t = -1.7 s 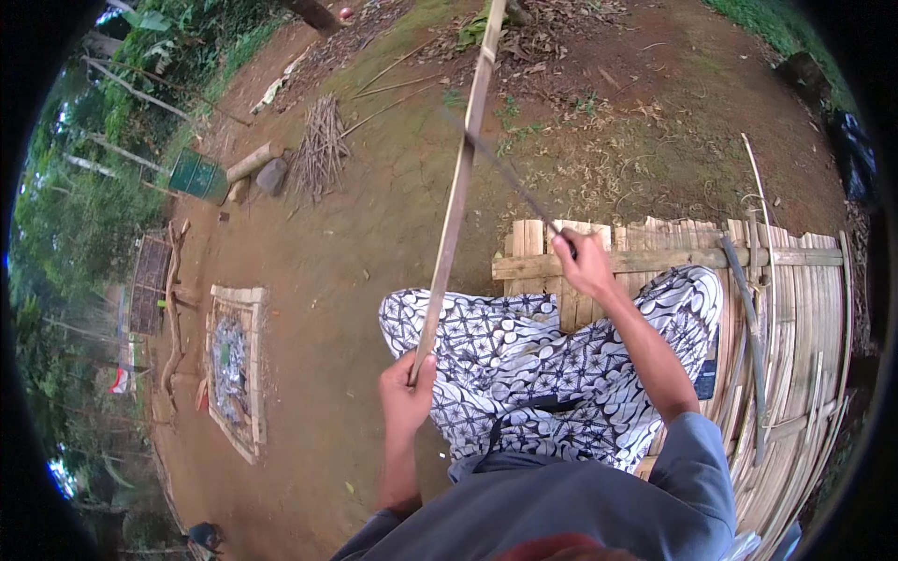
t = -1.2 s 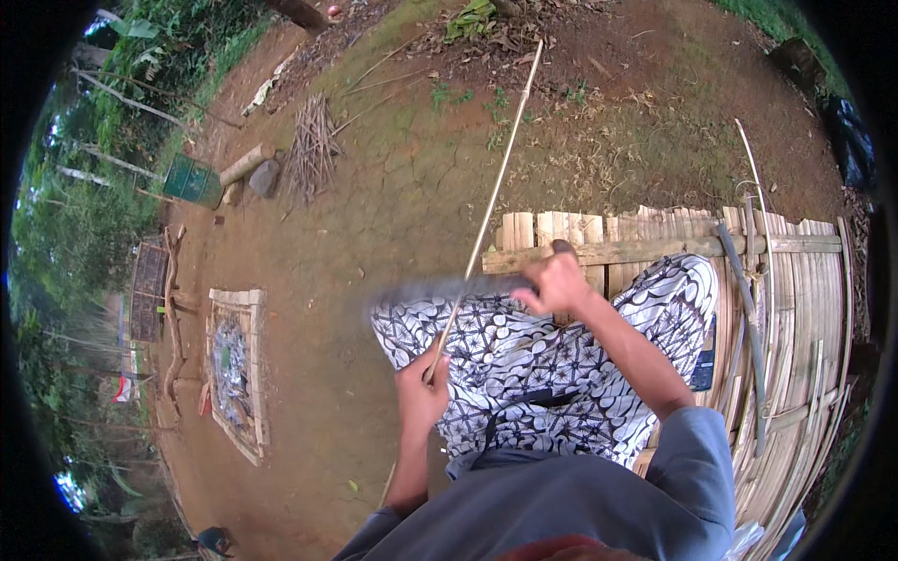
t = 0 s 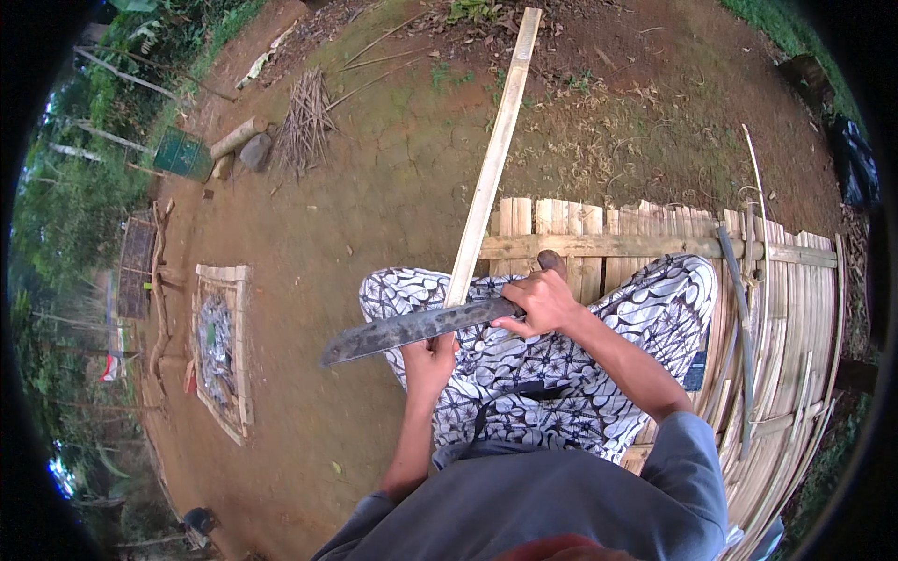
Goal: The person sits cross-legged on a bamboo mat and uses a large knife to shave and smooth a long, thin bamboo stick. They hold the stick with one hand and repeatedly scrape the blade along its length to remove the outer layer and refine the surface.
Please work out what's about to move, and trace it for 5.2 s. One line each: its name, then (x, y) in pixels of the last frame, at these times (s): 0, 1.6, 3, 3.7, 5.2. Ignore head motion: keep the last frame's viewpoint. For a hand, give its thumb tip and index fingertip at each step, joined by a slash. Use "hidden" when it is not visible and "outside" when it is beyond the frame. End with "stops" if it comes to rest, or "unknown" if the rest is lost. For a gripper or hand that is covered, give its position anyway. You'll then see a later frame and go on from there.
long thin bamboo strip: (471, 245) (458, 291) (466, 298) (485, 287) (496, 261)
large knife with wooden handle: (442, 321) (438, 348) (464, 313) (518, 178) (581, 83)
left hand: (450, 324)/(452, 326) (434, 330)/(452, 329) (449, 337)/(461, 356) (450, 359)/(457, 377) (445, 370)/(451, 385)
right hand: (497, 324)/(517, 301) (561, 363)/(579, 287) (510, 335)/(545, 314) (569, 215)/(597, 213) (629, 133)/(657, 148)

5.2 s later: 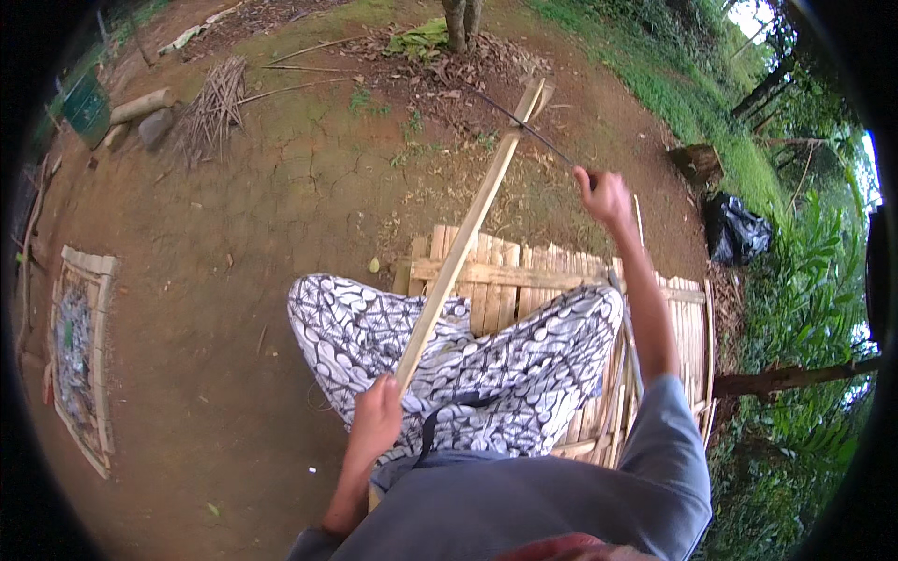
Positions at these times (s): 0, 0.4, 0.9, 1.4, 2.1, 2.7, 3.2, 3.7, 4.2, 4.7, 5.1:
long thin bamboo strip: (449, 273) (475, 255) (475, 248) (480, 277) (536, 326) (394, 264) (256, 76) outside (335, 10) (350, 66) (344, 29)
large knife with wooden handle: (540, 139) (467, 314) (476, 286) (572, 152) (657, 180) (556, 186) (489, 248) (498, 228) stops
left hand: (393, 382)/(396, 398) (401, 372)/(403, 391) (402, 375)/(403, 393) (379, 396)/(377, 417) (401, 406)/(391, 430) (376, 342)/(357, 342) (262, 135)/(252, 145) outside/(334, 13) outside/(358, 19) outside/(366, 25) outside
right hand: (569, 185)/(585, 200) (518, 290)/(533, 261) (522, 286)/(543, 261) (599, 191)/(612, 201) (658, 204)/(660, 221) (580, 224)/(582, 239) (509, 261)/(527, 262) (520, 249)/(538, 254) stops

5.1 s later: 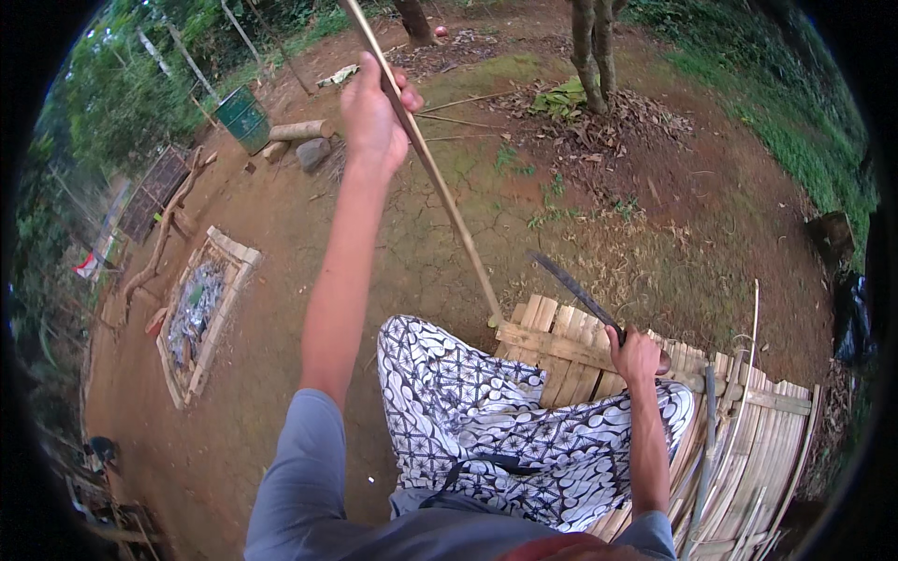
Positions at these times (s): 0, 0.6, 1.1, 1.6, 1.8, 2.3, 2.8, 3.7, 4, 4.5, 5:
long thin bamboo strip: (407, 123) (427, 136) (435, 140) (467, 165) (464, 178) (456, 207) (453, 230) (433, 207) (436, 210) (446, 208) (455, 195)
large knife with wooden handle: (596, 309) (614, 296) (613, 272) (535, 286) (477, 246) (524, 283) (540, 330) (514, 308) (492, 302) (471, 283) (501, 285)
left hand: (363, 56)/(391, 70) (402, 80)/(425, 93) (360, 68)/(405, 81) (407, 74)/(437, 113) (390, 88)/(432, 130) (341, 126)/(393, 171) (299, 170)/(382, 195) (320, 125)/(377, 146) (317, 127)/(378, 153) (331, 122)/(391, 149) (348, 95)/(405, 127)
right hand: (611, 328)/(631, 338) (626, 321)/(641, 335) (625, 318)/(626, 335) (524, 362)/(510, 380) (495, 351)/(493, 360) (516, 364)/(506, 383) (525, 378)/(510, 400) (498, 358)/(489, 374) (505, 356)/(503, 367) (489, 351)/(494, 356) (507, 343)/(504, 355)

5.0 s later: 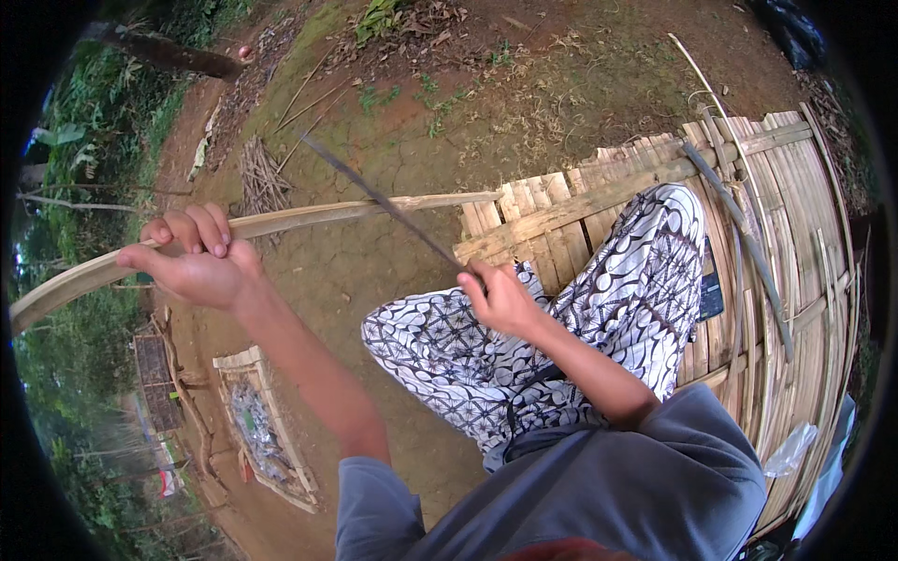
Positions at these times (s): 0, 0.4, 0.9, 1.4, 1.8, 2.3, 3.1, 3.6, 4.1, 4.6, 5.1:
long thin bamboo strip: (260, 224) (261, 212) (256, 191) (266, 184) (273, 187) (279, 171) (276, 145) (265, 163) (261, 179) (317, 308) (440, 333)
large knife with wooden handle: (414, 227) (437, 219) (440, 201) (459, 204) (461, 203) (466, 197) (501, 202) (501, 204) (505, 208) (500, 206) (527, 168)
left hand: (115, 261)/(166, 231) (109, 253)/(165, 218) (102, 231)/(171, 193) (96, 222)/(167, 180) (105, 211)/(170, 195) (113, 178)/(180, 172) (156, 108)/(194, 112) (149, 142)/(184, 148) (155, 163)/(188, 163) (291, 313)/(314, 292) (403, 389)/(419, 364)
right hand: (459, 276)/(471, 283) (474, 258)/(482, 275) (473, 261)/(478, 275) (486, 253)/(492, 283) (479, 246)/(485, 279) (479, 235)/(483, 265) (507, 225)/(505, 259) (503, 224)/(509, 257) (510, 223)/(518, 256) (498, 237)/(511, 259) (488, 224)/(508, 230)

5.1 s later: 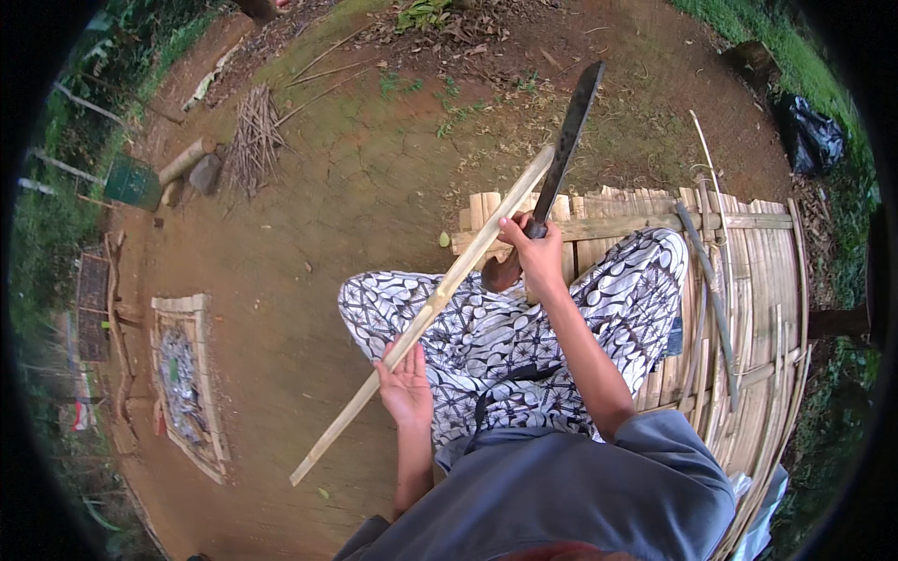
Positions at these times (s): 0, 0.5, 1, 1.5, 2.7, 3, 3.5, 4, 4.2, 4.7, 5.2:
long thin bamboo strip: (428, 311) (450, 312) (438, 310) (446, 336) (452, 339) (434, 341) (441, 325) (455, 327) (471, 317) (469, 309) (469, 324)
large knife with wooden handle: (553, 180) (544, 193) (441, 271) (550, 173) (500, 225) (510, 234) (531, 213) (510, 258) (445, 320) (443, 302) (455, 285)
left hand: (370, 364)/(392, 342) (436, 339)/(421, 331) (433, 329)/(444, 346) (435, 363)/(443, 386) (443, 354)/(446, 385) (436, 361)/(441, 392) (441, 344)/(444, 360) (449, 338)/(453, 364) (453, 337)/(456, 376) (448, 321)/(461, 356) (455, 336)/(468, 359)
right hand: (505, 218)/(520, 229) (496, 234)/(514, 236) (499, 308)/(527, 295) (567, 199)/(580, 214) (527, 259)/(543, 264) (538, 258)/(550, 253) (546, 230)/(556, 245) (526, 281)/(536, 287) (501, 322)/(526, 306) (500, 306)/(525, 292) (511, 272)/(542, 261)

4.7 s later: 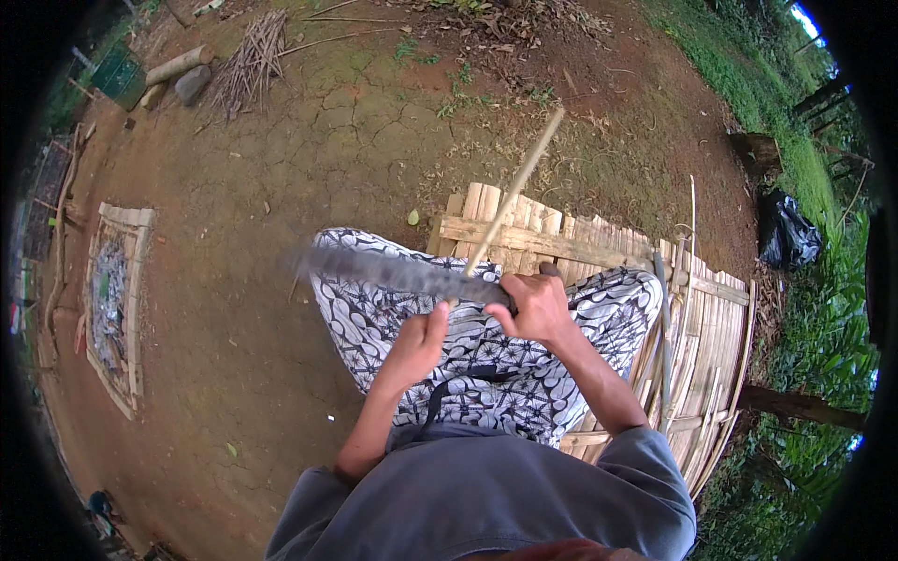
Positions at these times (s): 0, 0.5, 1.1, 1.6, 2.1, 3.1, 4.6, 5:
long thin bamboo strip: (455, 295) (448, 310) (427, 321) (386, 316) (291, 260) (442, 234) (479, 235) (499, 246)
large knife with wooden handle: (428, 280) (445, 266) (499, 232) (615, 172) (511, 229) (471, 252) (495, 228) (454, 292)
left hand: (430, 301)/(432, 341) (433, 319)/(435, 345) (418, 337)/(417, 366) (405, 314)/(386, 328) (408, 342)/(373, 313) (445, 219)/(447, 218) (443, 300)/(440, 326) (449, 310)/(445, 339)
right hand: (489, 300)/(512, 292) (509, 270)/(537, 267) (529, 256)/(545, 252) (604, 218)/(599, 242) (494, 353)/(516, 322) (458, 351)/(483, 343) (548, 257)/(568, 260) (514, 298)/(541, 285)

